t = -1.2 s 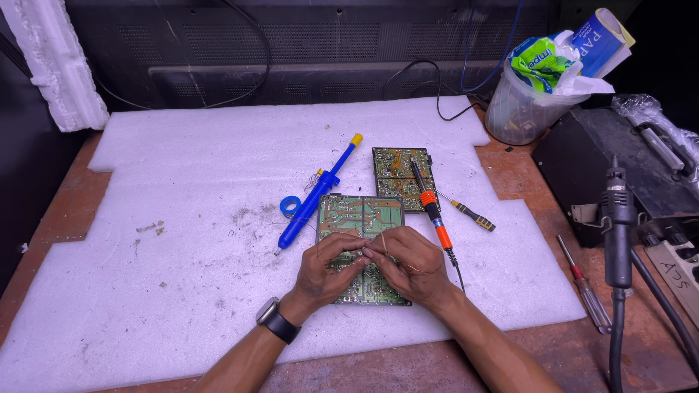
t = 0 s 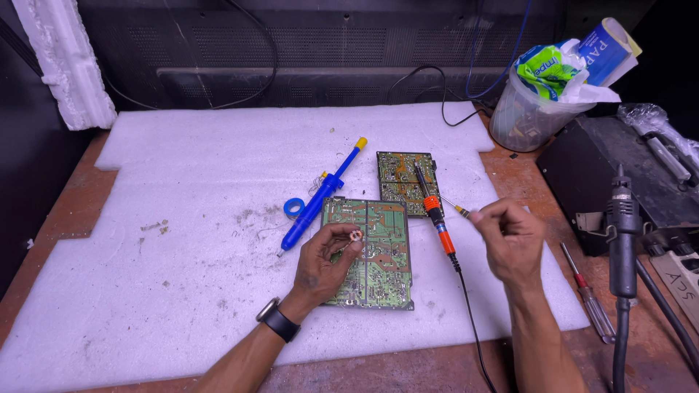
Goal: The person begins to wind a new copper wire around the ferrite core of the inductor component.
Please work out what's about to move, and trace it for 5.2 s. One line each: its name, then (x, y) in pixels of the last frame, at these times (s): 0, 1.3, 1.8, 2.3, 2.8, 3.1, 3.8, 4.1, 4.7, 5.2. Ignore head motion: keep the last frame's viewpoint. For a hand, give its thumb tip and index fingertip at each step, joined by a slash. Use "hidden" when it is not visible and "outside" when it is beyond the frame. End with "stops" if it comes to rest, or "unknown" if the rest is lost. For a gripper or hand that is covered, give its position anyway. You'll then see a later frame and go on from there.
small ferrite ring inductor: (356, 235) (369, 254) (361, 242) (342, 227) (358, 240) (366, 246) (360, 241) (364, 242) (352, 230) (341, 225)
thin copper wire: (421, 226) (383, 246) (372, 248) (401, 226) hidden hidden hidden (368, 239) (384, 241) (461, 202)
left hand: (361, 244)/(357, 228) (372, 259)/(371, 244) (366, 251)/(362, 233) (345, 232)/(344, 219) (362, 249)/(355, 234) (370, 256)/(365, 238) (366, 252)/(361, 236) (368, 253)/(364, 234) (355, 239)/(354, 223) (344, 232)/(342, 220)
right hand: (472, 211)/(476, 222) (376, 249)/(372, 251) (368, 253)/(369, 250) (457, 226)/(459, 236) (382, 257)/(374, 235) (387, 243)/(388, 237) (372, 250)/(365, 238) (370, 248)/(370, 239) (414, 262)/(404, 249) (513, 196)/(514, 192)

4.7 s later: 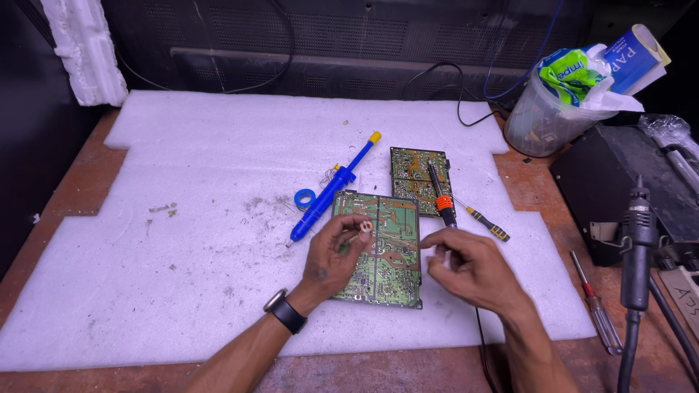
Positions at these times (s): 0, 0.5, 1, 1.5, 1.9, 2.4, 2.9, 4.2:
small ferrite ring inductor: (366, 226) (355, 220) (370, 232) (382, 245) (388, 251) (386, 247) (389, 254) (387, 244)
thin copper wire: (399, 239) (478, 204) (449, 225) (415, 250) (416, 255) (404, 241) (422, 252) (398, 253)
left hand: (368, 235)/(368, 219) (359, 228)/(356, 214) (373, 241)/(369, 225) (385, 254)/(383, 240) (389, 257)/(390, 243) (387, 255)/(386, 239) (393, 258)/(393, 245) (387, 252)/(389, 236)
right hand: (429, 262)/(419, 248) (533, 202)/(534, 197) (394, 248)/(383, 227) (391, 245)/(385, 246) (395, 252)/(388, 242) (400, 249)/(394, 236) (393, 248)/(388, 248) (390, 260)/(404, 265)

